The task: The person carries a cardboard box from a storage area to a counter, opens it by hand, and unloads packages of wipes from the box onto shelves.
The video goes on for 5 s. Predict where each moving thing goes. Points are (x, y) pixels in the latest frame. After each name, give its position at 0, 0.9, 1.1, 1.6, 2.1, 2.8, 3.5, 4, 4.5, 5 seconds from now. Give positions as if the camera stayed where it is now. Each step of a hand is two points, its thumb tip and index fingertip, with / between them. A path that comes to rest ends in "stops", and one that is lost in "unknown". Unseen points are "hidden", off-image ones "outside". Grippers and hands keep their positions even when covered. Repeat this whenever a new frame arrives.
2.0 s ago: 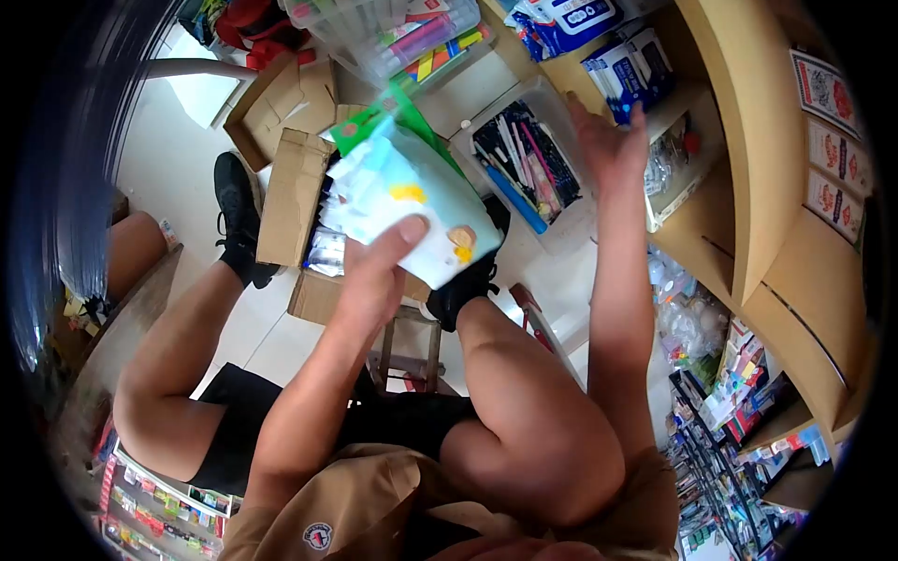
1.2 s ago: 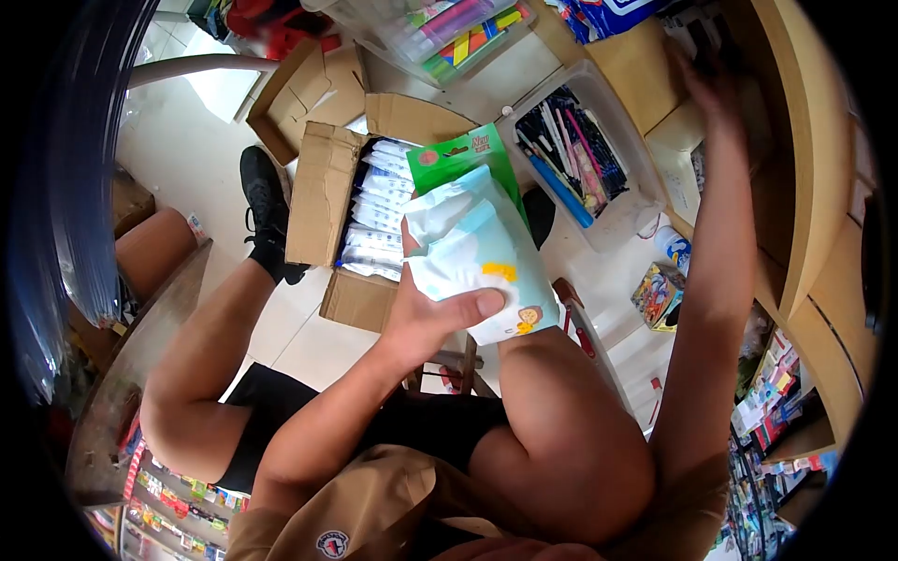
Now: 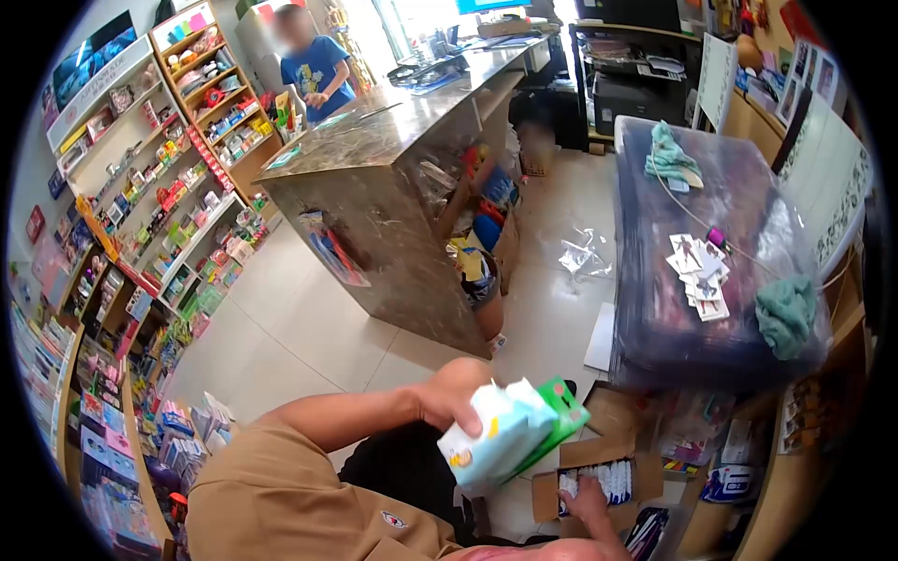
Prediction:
bunch of pale blue and green wipe packs: (511, 432) (440, 365) (462, 380) (583, 411) (617, 397) (606, 408) stops
stack of blue and white wipe packets: (589, 485) (604, 485) (618, 489) (602, 496) (603, 496) (597, 519) (584, 476) (578, 488) stops
left hand: (475, 434)/(519, 411) (459, 366)/(492, 361) (461, 369)/(494, 362) (593, 401)/(591, 406) (624, 417)/(613, 379) (614, 495)/(605, 501) (590, 480)/(593, 454) (576, 490)/(586, 487) (581, 491)/(589, 490) (574, 489)/(578, 489)
right hand: (559, 495)/(581, 478) (615, 482)/(609, 472) (612, 485)/(619, 472) (600, 492)/(609, 488) (604, 492)/(612, 490) (621, 507)/(605, 512) (621, 484)/(635, 476) (606, 481)/(628, 476) (619, 477)/(632, 469) (613, 483)/(627, 466)

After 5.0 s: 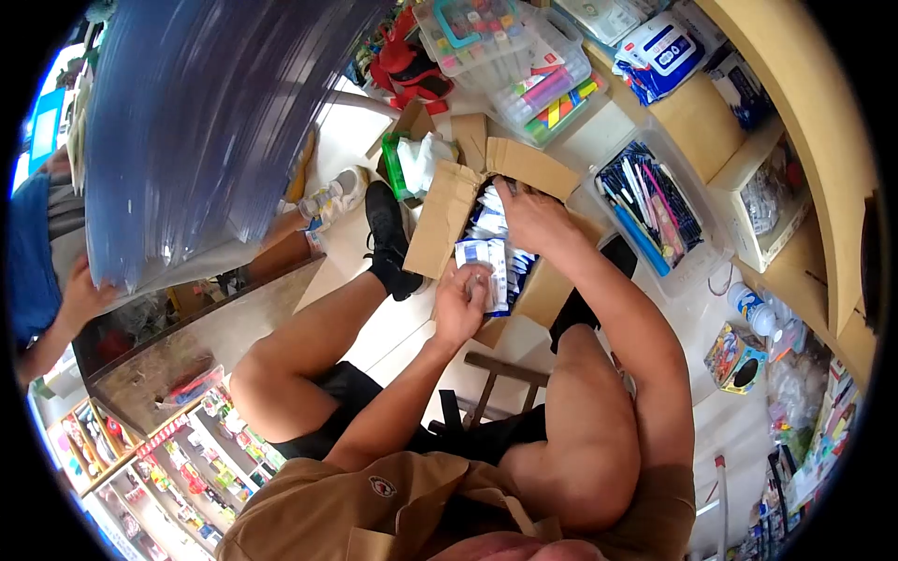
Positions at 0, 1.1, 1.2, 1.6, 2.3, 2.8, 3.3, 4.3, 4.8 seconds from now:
stack of blue and white wipe packets: (481, 273) (523, 254) (524, 255) (556, 258) (628, 199) (657, 165) (665, 140) (730, 102) (721, 89)
left hand: (480, 280)/(485, 275) (525, 272)/(503, 240) (531, 276)/(504, 243) (565, 286)/(506, 207) (654, 220)/(591, 156) (700, 183)/(643, 111) (726, 168)/(689, 101) (591, 236)/(578, 184) (517, 251)/(541, 238)
right hand: (517, 216)/(506, 181) (531, 238)/(529, 211) (535, 235)/(540, 211) (581, 231)/(588, 206) (684, 255)/(676, 206) (738, 223)/(725, 196) (751, 194)/(724, 159) (774, 62)/(762, 50) (782, 115)/(763, 97)

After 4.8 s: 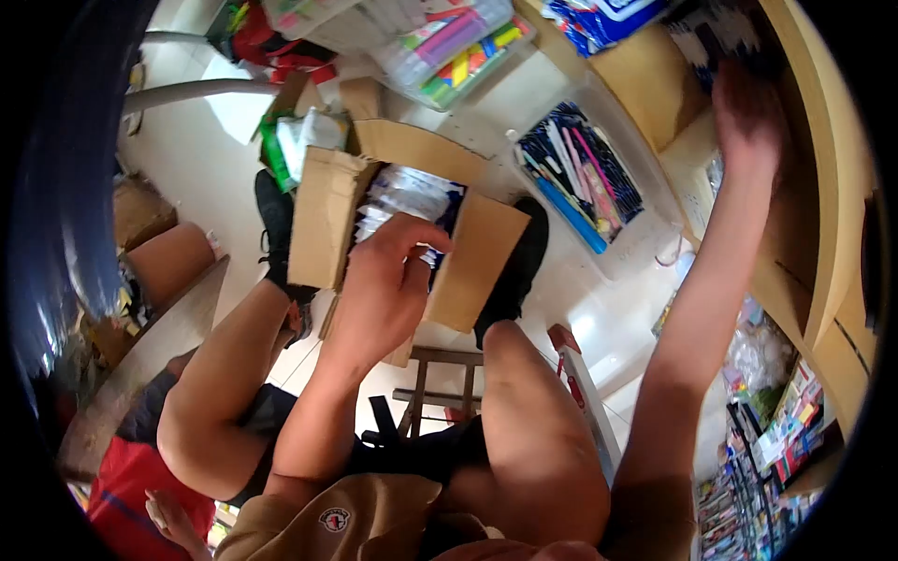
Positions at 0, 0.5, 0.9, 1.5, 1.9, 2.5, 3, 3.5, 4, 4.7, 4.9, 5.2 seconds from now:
stack of blue and white wipe packets: hidden (386, 234) (387, 240) (384, 242) (403, 282) (522, 264) (617, 195) (734, 86) (723, 53) (712, 45) stops
left hand: (409, 264)/(439, 244) (401, 281)/(370, 234) (384, 276)/(354, 251) (392, 273)/(376, 254) (385, 275)/(380, 232) (545, 270)/(502, 216) (641, 161)/(598, 147) (743, 49)/(728, 54) (697, 33)/(712, 47) (664, 227)/(653, 213) (519, 313)/(533, 289) (363, 264)/(378, 240)
right hand: (766, 88)/(741, 63) (401, 251)/(394, 210) (416, 239)/(403, 182) (395, 213)/(389, 182) (399, 292)/(418, 204) (514, 316)/(530, 219) (666, 226)/(660, 188) (761, 83)/(749, 71) (727, 56)/(760, 40) (705, 80)/(710, 58) (641, 89)/(639, 77) (685, 78)/(691, 65)

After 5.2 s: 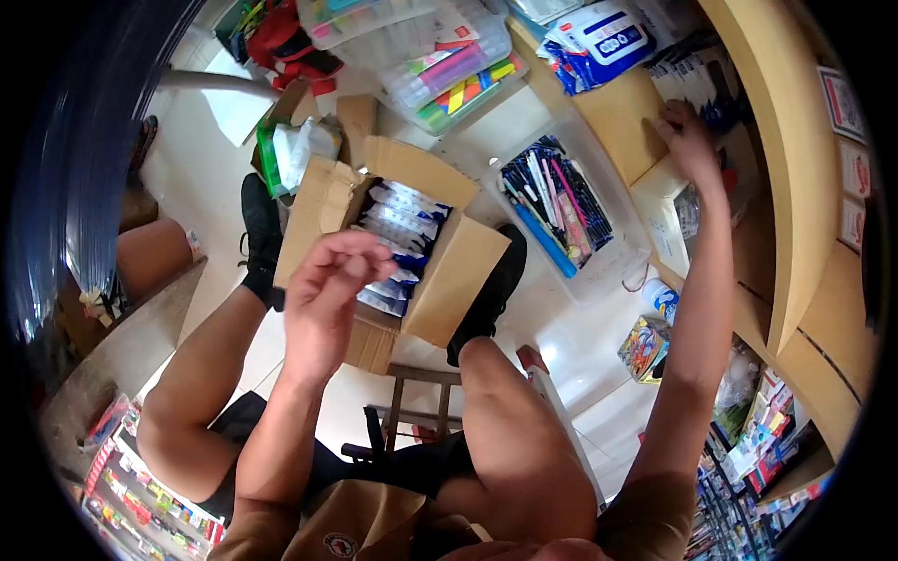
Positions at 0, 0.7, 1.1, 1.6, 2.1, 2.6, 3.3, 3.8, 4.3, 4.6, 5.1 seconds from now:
stack of blue and white wipe packets: (389, 285) (370, 277) (367, 278) (360, 283) (367, 266) (597, 255) (664, 109) stops
left hand: (365, 266)/(380, 245) (341, 305)/(342, 270) (338, 330)/(318, 299) (349, 316)/(329, 301) (349, 319)/(314, 316) (589, 260)/(566, 219) (656, 110)/(642, 122) (631, 141)/(616, 140) (422, 341)/(396, 305) (420, 343)/(389, 303) (416, 343)/(385, 312)
right hand: (660, 118)/(667, 106) (392, 293)/(395, 241) (370, 294)/(380, 216) (369, 287)/(354, 255) (381, 278)/(370, 236) (597, 262)/(609, 191) (656, 264)/(642, 252) (656, 246)/(649, 232) (404, 247)/(405, 224) (387, 240)/(408, 179) (400, 213)/(411, 176)

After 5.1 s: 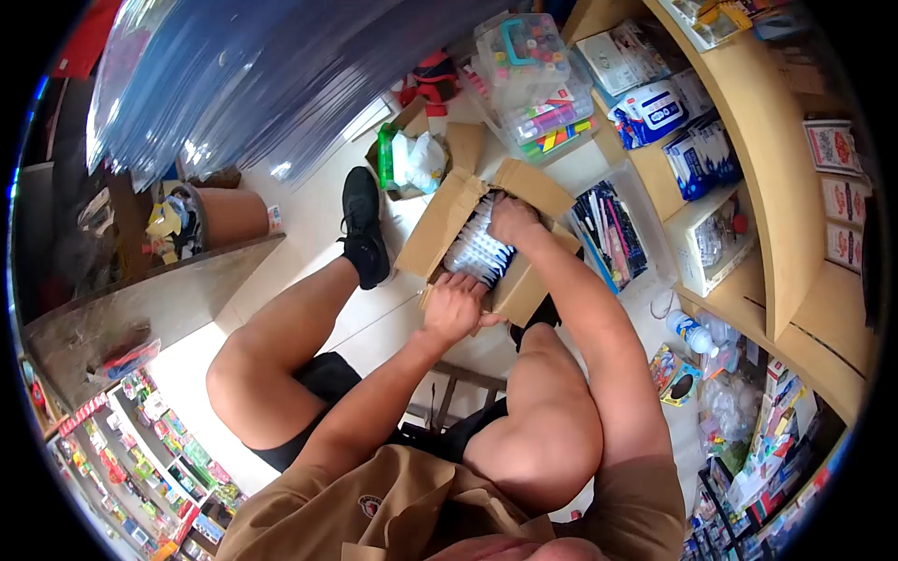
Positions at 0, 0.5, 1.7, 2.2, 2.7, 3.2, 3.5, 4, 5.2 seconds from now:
stack of blue and white wipe packets: (502, 217) hidden (550, 251) (619, 222) (707, 174) (713, 176) (711, 159) stops
stack of blue and white wipe packets: hidden hidden hidden hidden hidden hidden hidden (523, 228) (495, 247)
left hand: (501, 319)/(478, 293) (499, 323)/(472, 302) (562, 260)/(533, 223) (640, 215)/(634, 209) (711, 159)/(689, 158) (706, 179)/(704, 188) (708, 178)/(706, 191) (591, 297)/(596, 289) (503, 249)/(514, 232)
right hand: (492, 222)/(503, 195) (497, 227)/(497, 216) (569, 231)/(565, 205) (650, 257)/(655, 232) (717, 245)/(723, 236) (714, 211)/(733, 204) (705, 190)/(728, 171) (702, 186)/(722, 169) (518, 271)/(518, 267)

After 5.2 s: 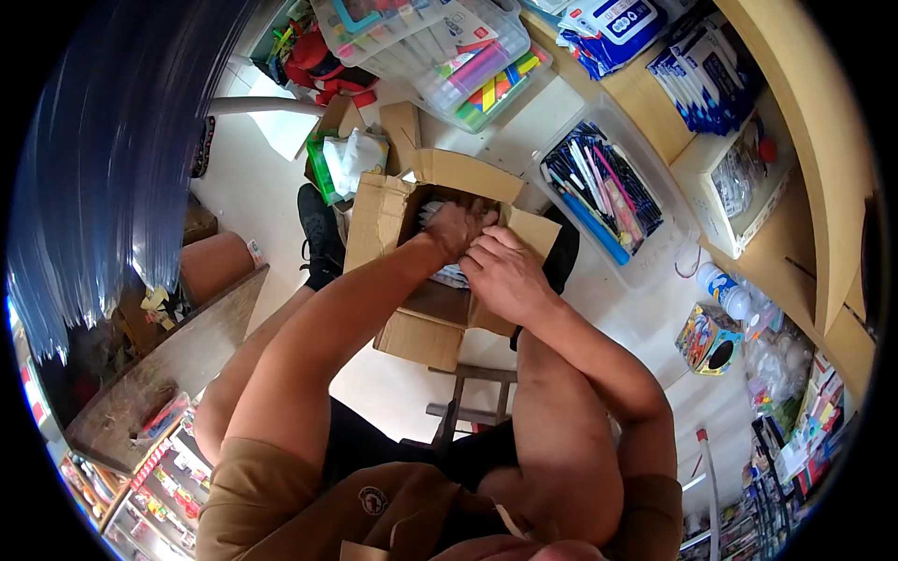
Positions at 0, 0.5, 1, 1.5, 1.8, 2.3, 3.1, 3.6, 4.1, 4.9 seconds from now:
stack of blue and white wipe packets: (449, 245) (462, 254) (524, 272) (609, 261) (627, 246) (652, 169) (684, 118) (696, 113) (683, 116) (685, 120)
left hand: (473, 237)/(482, 214) (467, 270)/(451, 183) (518, 241)/(487, 183) (613, 308)/(573, 222) (627, 291)/(611, 209) (647, 164)/(585, 124) (644, 78)/(634, 77) (676, 92)/(631, 70) (668, 98)/(633, 77) (667, 95)/(630, 76)
right hand: (475, 274)/(474, 269) (454, 305)/(504, 189) (517, 278)/(552, 204) (642, 249)/(653, 214) (653, 257)/(687, 219) (689, 187)/(675, 167) (685, 156)/(655, 136) (709, 155)/(690, 133) (647, 159)/(662, 156) (687, 158)/(668, 147)

